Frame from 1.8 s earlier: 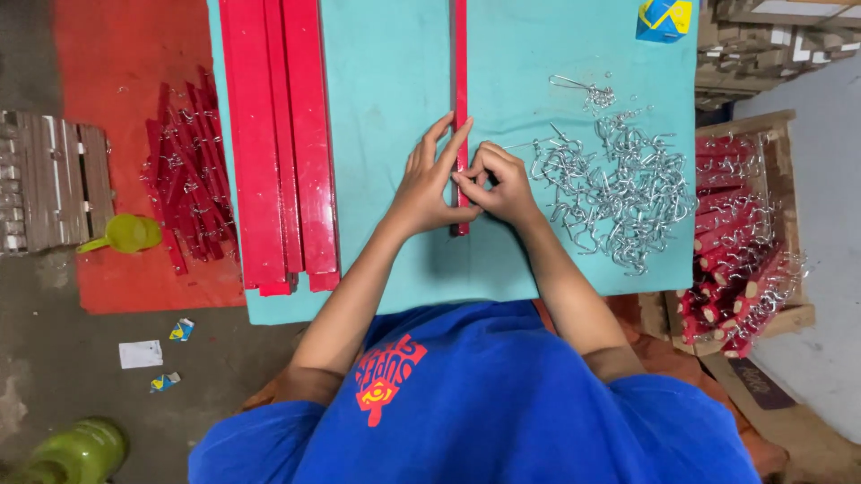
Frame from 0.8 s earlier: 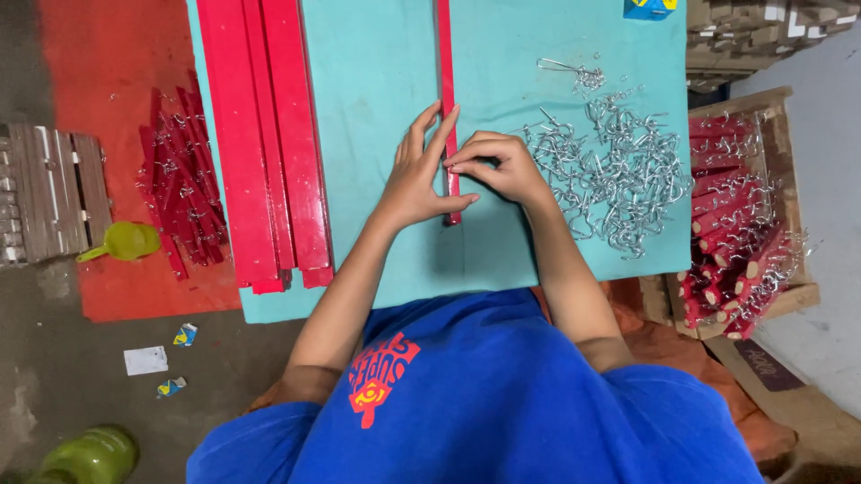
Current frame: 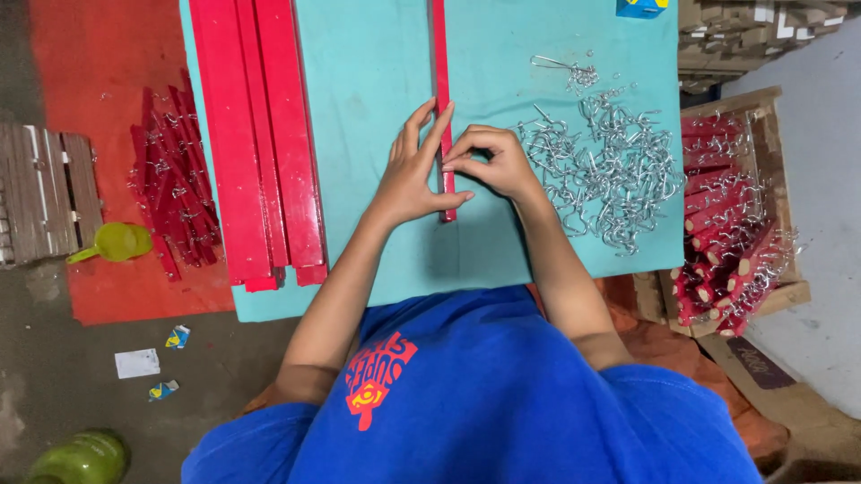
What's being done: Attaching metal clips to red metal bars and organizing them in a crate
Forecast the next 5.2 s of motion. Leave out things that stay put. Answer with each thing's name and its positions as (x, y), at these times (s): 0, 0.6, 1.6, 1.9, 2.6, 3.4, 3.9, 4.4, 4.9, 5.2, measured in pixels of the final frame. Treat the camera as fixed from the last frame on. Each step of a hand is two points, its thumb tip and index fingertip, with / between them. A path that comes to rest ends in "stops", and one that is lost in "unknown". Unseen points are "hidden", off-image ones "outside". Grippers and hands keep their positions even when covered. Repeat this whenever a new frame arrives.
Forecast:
red bar: (443, 89) (443, 88) (430, 91) (430, 95) (430, 100) (429, 109) stops
small screw eye: (445, 164) (443, 162) (424, 171) stops
metal wire hook: hidden hidden (534, 126) (524, 123) (470, 146) (467, 197) (470, 194) (473, 191) (472, 190) (451, 204)
left hand: (469, 201)/(452, 104) (470, 201)/(451, 104) (456, 214)/(445, 120) (448, 244)/(443, 119) (444, 242)/(454, 147) (444, 245)/(447, 136) stops
right hand: (441, 167)/(444, 160) (443, 164)/(440, 157) (528, 127)/(534, 130) (539, 120)/(537, 116) (459, 151)/(461, 147) (460, 197)/(461, 201) (460, 195)/(462, 196) (462, 195)/(461, 197) (459, 197)/(461, 199) (446, 208)/(446, 204)

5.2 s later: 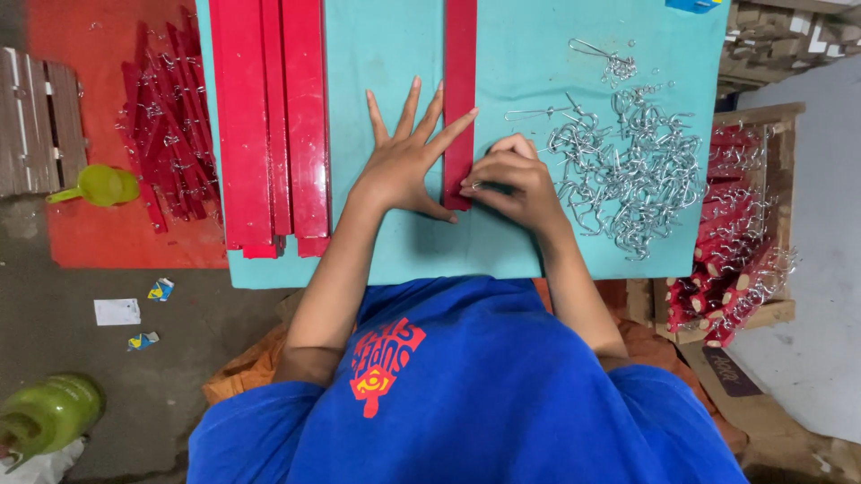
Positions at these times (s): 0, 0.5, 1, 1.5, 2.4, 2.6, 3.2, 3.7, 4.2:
red bar: (459, 78) (465, 76) (465, 82) (468, 70) (466, 52) (463, 55) (467, 50) (467, 42) (466, 36)
metal wire hook: hidden hidden hidden hidden (471, 120) (472, 113) (491, 98) (474, 119) (476, 106)
left hand: (455, 227)/(475, 110) (458, 226)/(476, 110) (461, 224)/(474, 111) (469, 225)/(479, 106) (459, 121)/(463, 132) (460, 122)/(467, 122) (463, 140)/(473, 114) (461, 144)/(463, 86) (461, 146)/(461, 84)
right hand: (464, 189)/(464, 184) (457, 188)/(467, 190) (457, 191)/(475, 193) (590, 117)/(595, 114) (481, 128)/(469, 109) (473, 116)/(475, 107) (480, 107)/(485, 103) (471, 119)/(481, 119) (470, 117)/(482, 116)

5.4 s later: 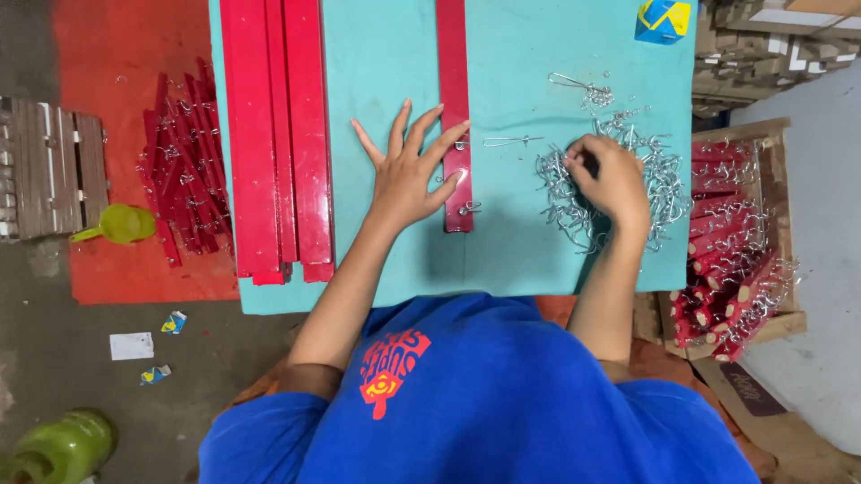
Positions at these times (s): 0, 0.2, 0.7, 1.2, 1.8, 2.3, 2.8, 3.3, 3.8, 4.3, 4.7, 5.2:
red bar: (453, 87) (452, 87) (451, 78) (451, 78) (450, 76) (453, 66) (451, 66) (444, 95) (447, 106) (456, 120) stops
metal wire hook: (570, 160) (573, 132) (534, 79) (519, 50) (478, 71) (479, 60) (454, 52) (450, 89) (456, 109) stops
metal wire hook: hidden hidden hidden hidden hidden hidden hidden hidden hidden (588, 125) (566, 81) (500, 49)
left hand: (456, 175)/(467, 127) (456, 172)/(464, 117) (430, 144)/(371, 136) (409, 94)/(326, 90) (421, 111)/(439, 52) (422, 110)/(454, 68) (430, 105)/(440, 56) (458, 115)/(433, 50) (467, 133)/(450, 61) (477, 151)/(455, 68) stops
right hand: (566, 163)/(570, 159) (572, 130)/(583, 130) (532, 83)/(536, 74) (509, 46)/(514, 43) (470, 67)/(473, 71) (471, 62)/(471, 67) (456, 62)/(459, 62) (444, 104)/(460, 103) (599, 117)/(616, 104) (591, 129)/(597, 123) (581, 83)/(580, 84) (493, 50)/(509, 48)

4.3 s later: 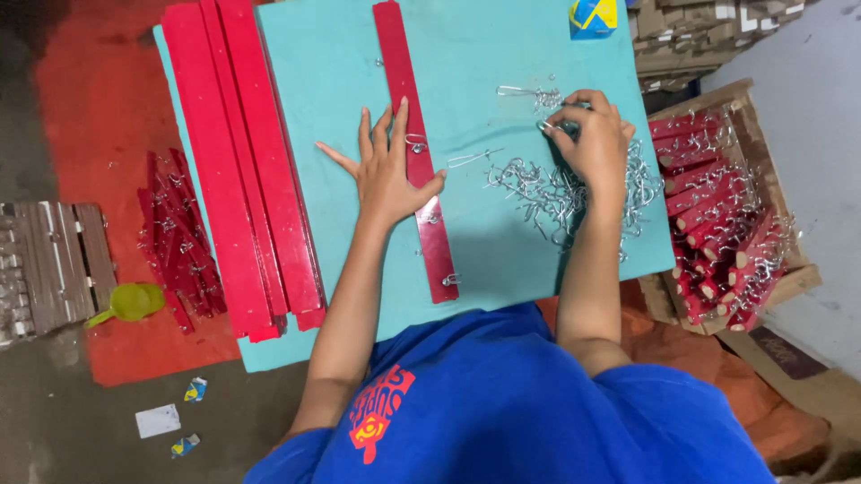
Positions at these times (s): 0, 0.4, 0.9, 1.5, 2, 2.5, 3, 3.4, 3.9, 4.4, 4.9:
metal wire hook: (546, 126) (512, 91) (443, 74) (420, 71) (416, 68) (407, 63) (397, 69) stops
metal wire hook: hidden hidden hidden hidden hidden hidden (485, 98) (478, 93) (416, 11) (404, 5) (397, 5)
right hand: (550, 130)/(554, 123) (527, 91)/(527, 92) (438, 76)/(452, 72) (412, 72)/(411, 70) (405, 72)/(407, 74) (396, 78)/(409, 73) (474, 90)/(487, 79) (482, 90)/(483, 91) (420, 3)/(416, 4) outside outside

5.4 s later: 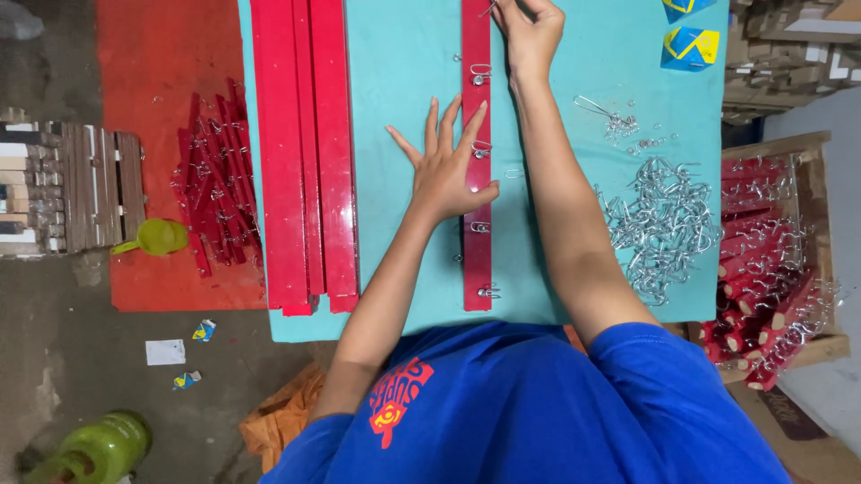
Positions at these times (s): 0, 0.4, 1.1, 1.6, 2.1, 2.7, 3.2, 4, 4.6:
red bar: (476, 153) (476, 154) (477, 153) (477, 156) (477, 154) (481, 155) (475, 152) (484, 151) (465, 130)
metal wire hook: (490, 8) (490, 8) (487, 7) (480, 2) (485, 3) (494, 6) outside outside outside
left hand: (496, 189)/(485, 106) (496, 189)/(485, 107) (496, 190)/(486, 107) (495, 190)/(487, 107) (496, 188)/(485, 103) (501, 189)/(489, 104) (496, 184)/(473, 98) (488, 143)/(466, 93) (471, 125)/(436, 73)
right hand: outside outside outside/(491, 7) (477, 11)/(472, 2) outside outside (495, 5)/outside (498, 43)/(516, 3) (475, 224)/(466, 176)

